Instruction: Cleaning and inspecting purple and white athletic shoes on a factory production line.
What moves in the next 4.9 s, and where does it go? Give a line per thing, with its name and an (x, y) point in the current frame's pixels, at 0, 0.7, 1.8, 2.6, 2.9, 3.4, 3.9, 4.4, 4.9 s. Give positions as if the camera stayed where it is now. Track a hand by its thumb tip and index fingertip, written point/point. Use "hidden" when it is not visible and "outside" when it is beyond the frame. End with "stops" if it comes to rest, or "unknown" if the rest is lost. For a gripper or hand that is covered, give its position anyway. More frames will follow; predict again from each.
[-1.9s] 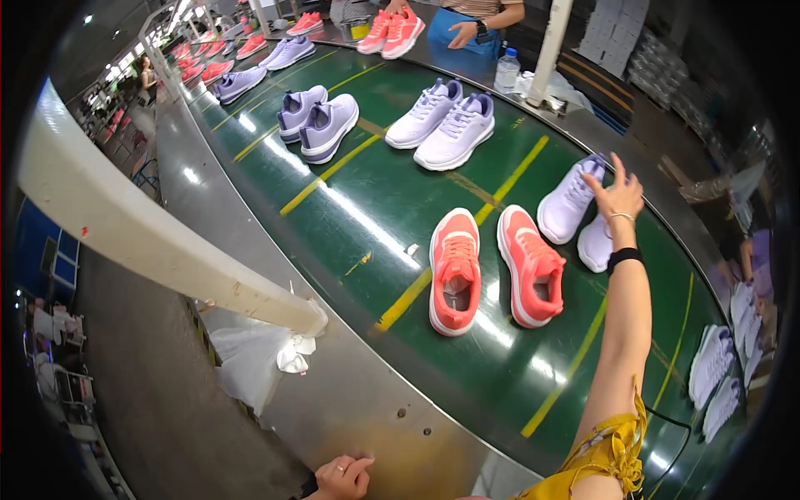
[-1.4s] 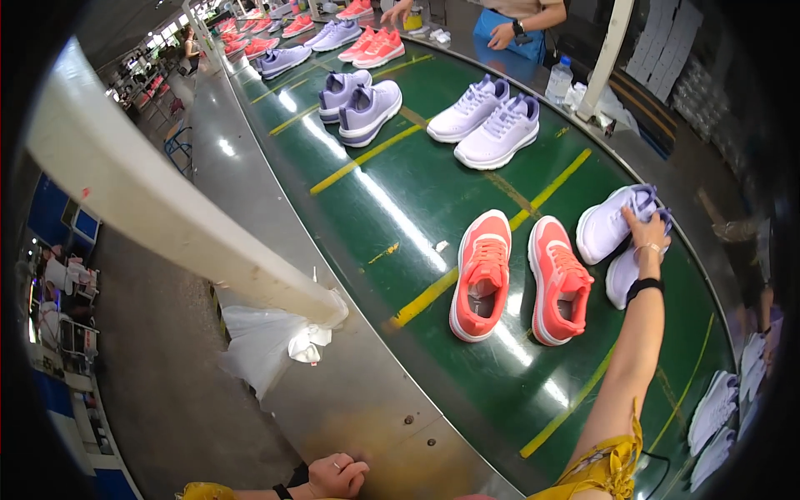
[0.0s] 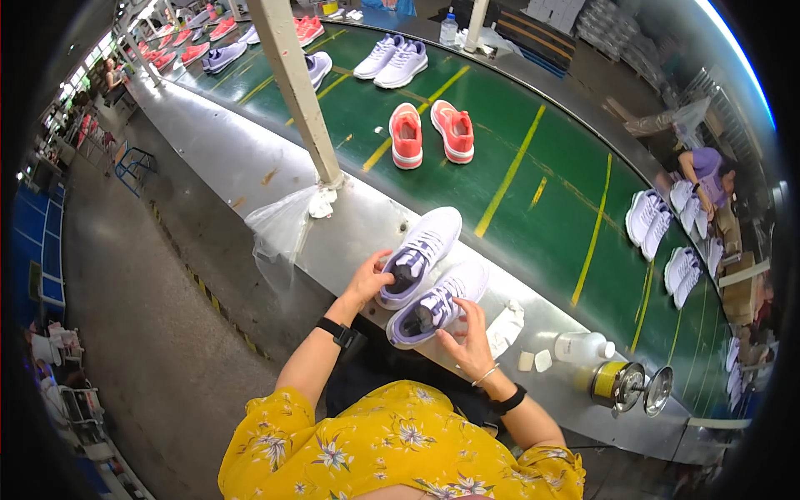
purple and white sneaker: (420, 255) (401, 293) (409, 307) (414, 302) (415, 302) (423, 304) (417, 295) (416, 300) (419, 301)
purple and white sneaker: (438, 304) (452, 312) (473, 312) (480, 313) (487, 315) (491, 314) (467, 296) (470, 300) (474, 301)
left hand: (392, 278)/(390, 252) (374, 326)/(378, 296) (385, 352)/(402, 325) (392, 350)/(394, 315) (399, 353)/(387, 308) (394, 350)/(397, 316) (406, 325)/(405, 298) (390, 305)/(388, 295) (389, 303)/(390, 296)
right hand: (440, 336)/(450, 302) (459, 341)/(476, 310) (484, 339)/(466, 327) (495, 333)/(493, 317) (486, 352)/(510, 322) (485, 355)/(506, 328) (468, 332)/(480, 305) (486, 321)/(495, 303) (499, 319)/(504, 303)

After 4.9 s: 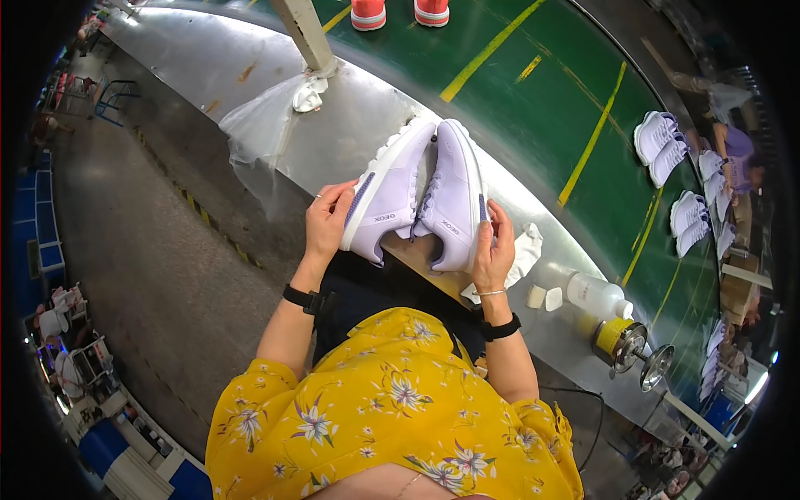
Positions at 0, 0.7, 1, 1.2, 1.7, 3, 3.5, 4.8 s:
purple and white sneaker: (388, 191) (390, 195) (388, 193) (399, 186) (413, 184) (401, 214) (370, 240) (491, 37)
purple and white sneaker: (454, 195) (459, 199) (468, 198) (478, 197) (475, 196) (439, 261) (412, 286) (525, 86)
white cleaning cloth: (524, 255) (524, 255) (524, 255) (524, 255) (524, 255) (524, 255) (574, 254) (567, 252)
left hand: (350, 190)/(354, 184) (357, 193)/(360, 180) (358, 183)/(369, 171) (361, 183)/(388, 178) (374, 177)/(405, 176) (364, 277)/(401, 249) (364, 299)/(376, 281) (478, 91)/(490, 71)
right hand: (484, 222)/(491, 204) (486, 219)/(489, 201) (500, 212)/(500, 192) (506, 208)/(482, 191) (497, 207)/(469, 191) (536, 266)/(550, 252) (535, 250)/(539, 243) (509, 250)/(503, 244)

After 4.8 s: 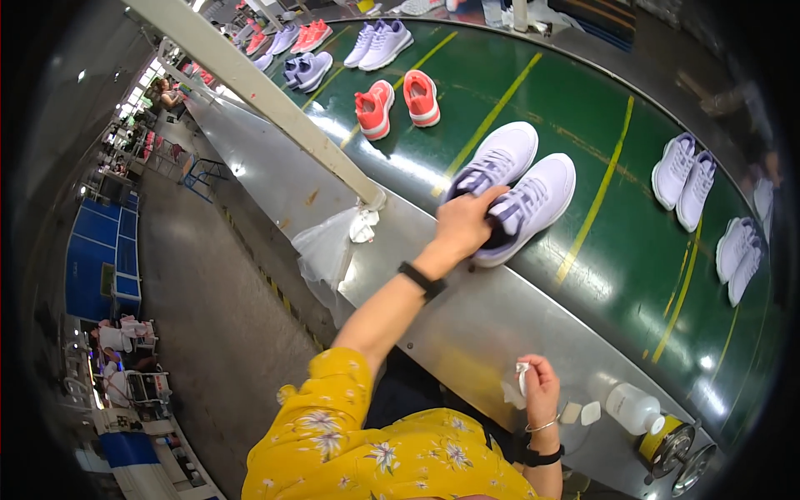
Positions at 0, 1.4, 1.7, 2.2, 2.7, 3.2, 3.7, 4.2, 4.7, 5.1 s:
purple and white sneaker: (492, 162) (469, 163) stops
white cleaning cloth: (516, 382) (458, 407) (475, 415) (521, 443) (506, 447) (513, 441) (534, 434) (537, 435) (538, 427) (552, 417)
left hand: (490, 219)/(499, 197) (465, 376)/(469, 361) (473, 397)/(477, 385) (491, 415)/(497, 406) (502, 416)/(510, 406) (498, 408)/(505, 400) (509, 430)/(523, 433) (510, 419)/(520, 410) (520, 412)/(528, 398) (527, 410)/(540, 410)
right hand: (528, 366)/(521, 361) (485, 398)/(483, 390) (513, 392)/(503, 383) (541, 405)/(529, 397) (524, 419)/(505, 404) (531, 415)/(513, 400) (534, 410)/(523, 395) (536, 410)/(524, 395) (533, 410)/(528, 396) (537, 399)/(529, 389)

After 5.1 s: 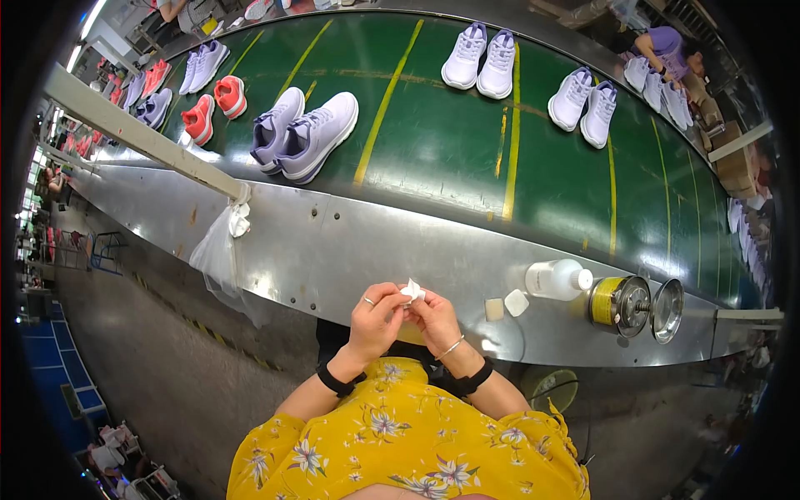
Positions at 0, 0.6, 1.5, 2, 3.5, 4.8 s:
purple and white sneaker: (278, 127) (278, 127) (278, 127) (278, 127) (278, 127) (347, 263)
purple and white sneaker: (318, 136) (318, 136) (316, 136) (327, 123) (441, 274) (441, 274)
white cleaning cloth: (411, 292) (417, 287) (431, 285) (431, 289) (468, 281) (482, 289)
left hand: (399, 304)/(406, 297) (410, 307)/(420, 295) (293, 180)/(286, 162) (334, 155)/(322, 142) (401, 319)/(393, 308) (346, 314)/(347, 293)
right hand: (410, 295)/(399, 289) (427, 286)/(410, 277) (433, 282)/(425, 275) (435, 286)/(427, 279) (471, 277)/(463, 269) (488, 284)/(478, 276)

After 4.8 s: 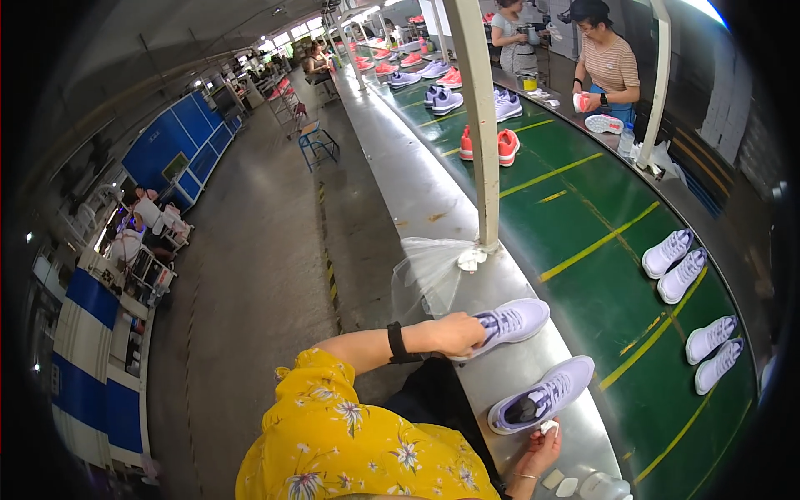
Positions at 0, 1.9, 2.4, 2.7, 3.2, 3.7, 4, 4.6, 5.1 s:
purple and white sneaker: (541, 394) (542, 406) (531, 426) (533, 424) stops
white cleaning cloth: (549, 427) outside outside outside outside outside hidden hidden hidden
white plastic bottle: (605, 487) (610, 491) (610, 491) (610, 491) (610, 491) (609, 489) (627, 476) (633, 478) (628, 470)
left hand: (466, 354)/(480, 343) (541, 413)/(567, 369) (530, 429)/(555, 387) (531, 428)/(555, 386) (533, 430)/(555, 388) (535, 431)/(556, 389) stops
right hand: (556, 427)/(555, 417) (618, 490)/(635, 497) outside outside (615, 499)/outside (629, 499)/outside outside/(633, 494) (630, 488)/(630, 477) (639, 492)/(639, 481)

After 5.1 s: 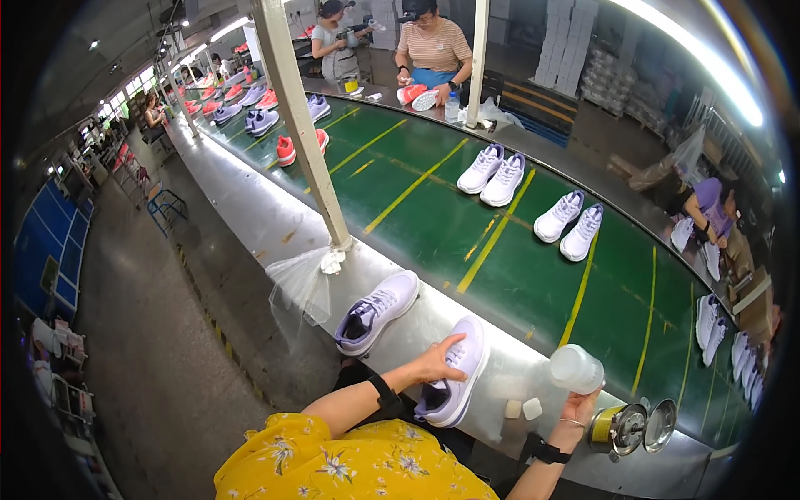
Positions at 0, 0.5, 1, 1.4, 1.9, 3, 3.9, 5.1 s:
white cleaning cloth: hidden (605, 409) (599, 400) (484, 334) (480, 328) (486, 353) (484, 345) (477, 330)
white plastic bottle: (576, 370) (583, 404) (586, 399) stops
left hand: (464, 379)/(465, 334) (464, 383)/(465, 339) (460, 383)/(461, 339) (459, 386)/(457, 341) (461, 390)/(461, 340) (457, 402)/(460, 352) stops
right hand: (602, 380)/(596, 373) (599, 400)/(616, 398) (593, 402)/(601, 391) (494, 343)/(491, 331) (490, 332)/(486, 325) (495, 357)/(492, 347) (491, 353)/(488, 340) (483, 335)/(482, 329)

